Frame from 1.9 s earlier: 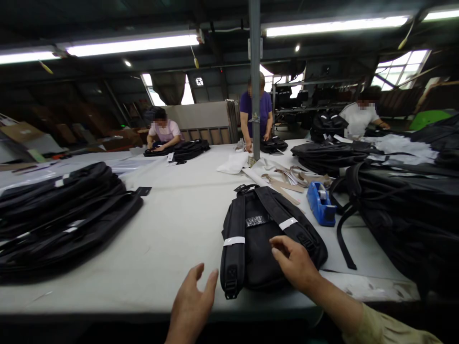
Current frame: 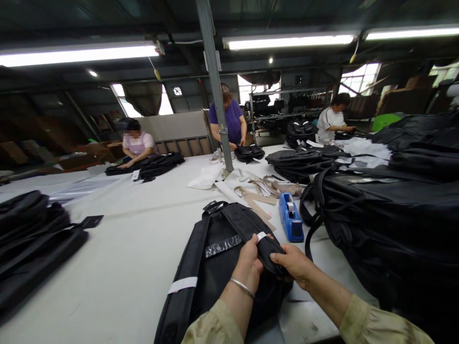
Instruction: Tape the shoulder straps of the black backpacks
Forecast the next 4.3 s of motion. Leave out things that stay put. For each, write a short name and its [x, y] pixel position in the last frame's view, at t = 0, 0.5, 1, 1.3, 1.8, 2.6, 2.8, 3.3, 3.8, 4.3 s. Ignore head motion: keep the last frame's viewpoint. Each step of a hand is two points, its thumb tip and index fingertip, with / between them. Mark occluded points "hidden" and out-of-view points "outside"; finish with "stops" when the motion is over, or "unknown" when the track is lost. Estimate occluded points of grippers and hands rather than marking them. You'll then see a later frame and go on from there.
left hand: [260, 226]/[267, 228] [211, 309]/[209, 286] [191, 312]/[207, 303] [179, 311]/[194, 304] [216, 288]/[222, 287] [222, 292]/[228, 291] [221, 294]/[228, 290] [232, 299]/[237, 285] [194, 310]/[210, 294] [203, 325]/[221, 297]
right hand: [270, 255]/[271, 255] [282, 276]/[280, 258] [269, 312]/[257, 287] [259, 285]/[249, 274] [250, 278]/[247, 275] [262, 262]/[257, 260] [265, 257]/[264, 255] [261, 284]/[249, 276] [265, 273]/[258, 275] [262, 285]/[253, 276]

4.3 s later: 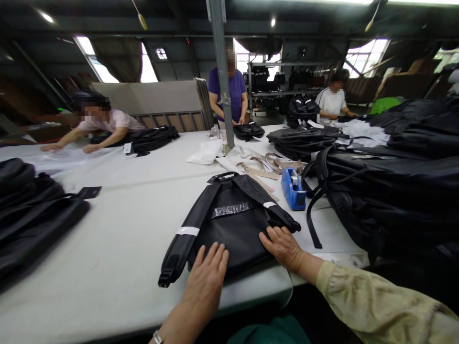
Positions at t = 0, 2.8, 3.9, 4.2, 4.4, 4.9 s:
black backpack with white-banded straps: [233, 224] [233, 203] [228, 185] [224, 181] [224, 182] [227, 184]
right hand: [269, 243]/[261, 236] [240, 187]/[241, 187] [231, 178]/[233, 180] [232, 172]/[229, 175] [235, 173]/[232, 175] [235, 173]/[240, 177]

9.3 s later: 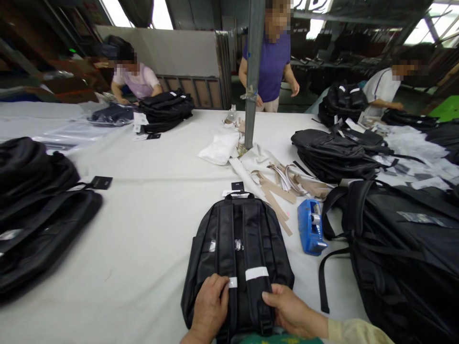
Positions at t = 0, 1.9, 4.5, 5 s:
black backpack with white-banded straps: [238, 266] [168, 239] hidden hidden
left hand: [226, 284]/[230, 285] [78, 296]/[88, 286] unknown

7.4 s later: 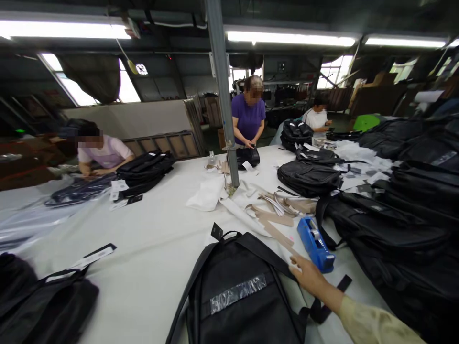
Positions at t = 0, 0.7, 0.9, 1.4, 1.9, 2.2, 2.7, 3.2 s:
black backpack with loose straps: [240, 301] [267, 267] [264, 275] [261, 281] [255, 295] stops
right hand: [291, 269]/[289, 262] [264, 233]/[256, 233] [261, 233]/[254, 233] [277, 266]/[276, 272] [269, 266]/[270, 272] [270, 269]/[269, 272] [269, 266]/[269, 271] [288, 287]/[287, 282]

